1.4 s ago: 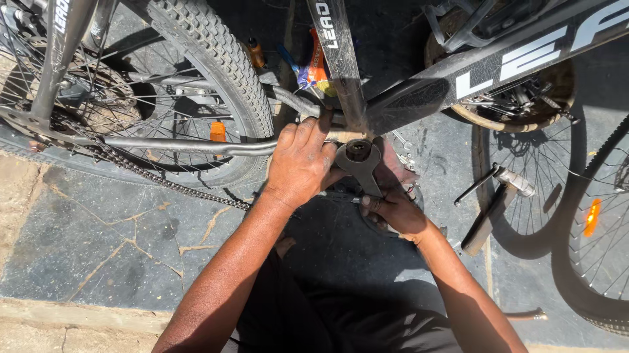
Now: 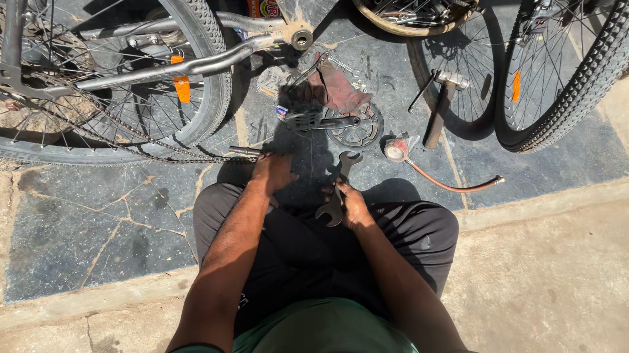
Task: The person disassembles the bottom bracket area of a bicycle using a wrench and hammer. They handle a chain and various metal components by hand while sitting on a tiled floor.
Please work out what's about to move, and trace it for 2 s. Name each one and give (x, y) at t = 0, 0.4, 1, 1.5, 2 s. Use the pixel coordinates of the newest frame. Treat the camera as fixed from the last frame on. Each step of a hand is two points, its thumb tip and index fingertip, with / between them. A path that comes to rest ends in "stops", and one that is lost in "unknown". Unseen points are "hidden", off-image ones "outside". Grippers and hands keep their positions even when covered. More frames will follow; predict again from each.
left hand: (296, 178)/(289, 163) (304, 178)/(297, 167) (312, 175)/(306, 166) (307, 140)/(281, 111) (307, 145)/(286, 116)

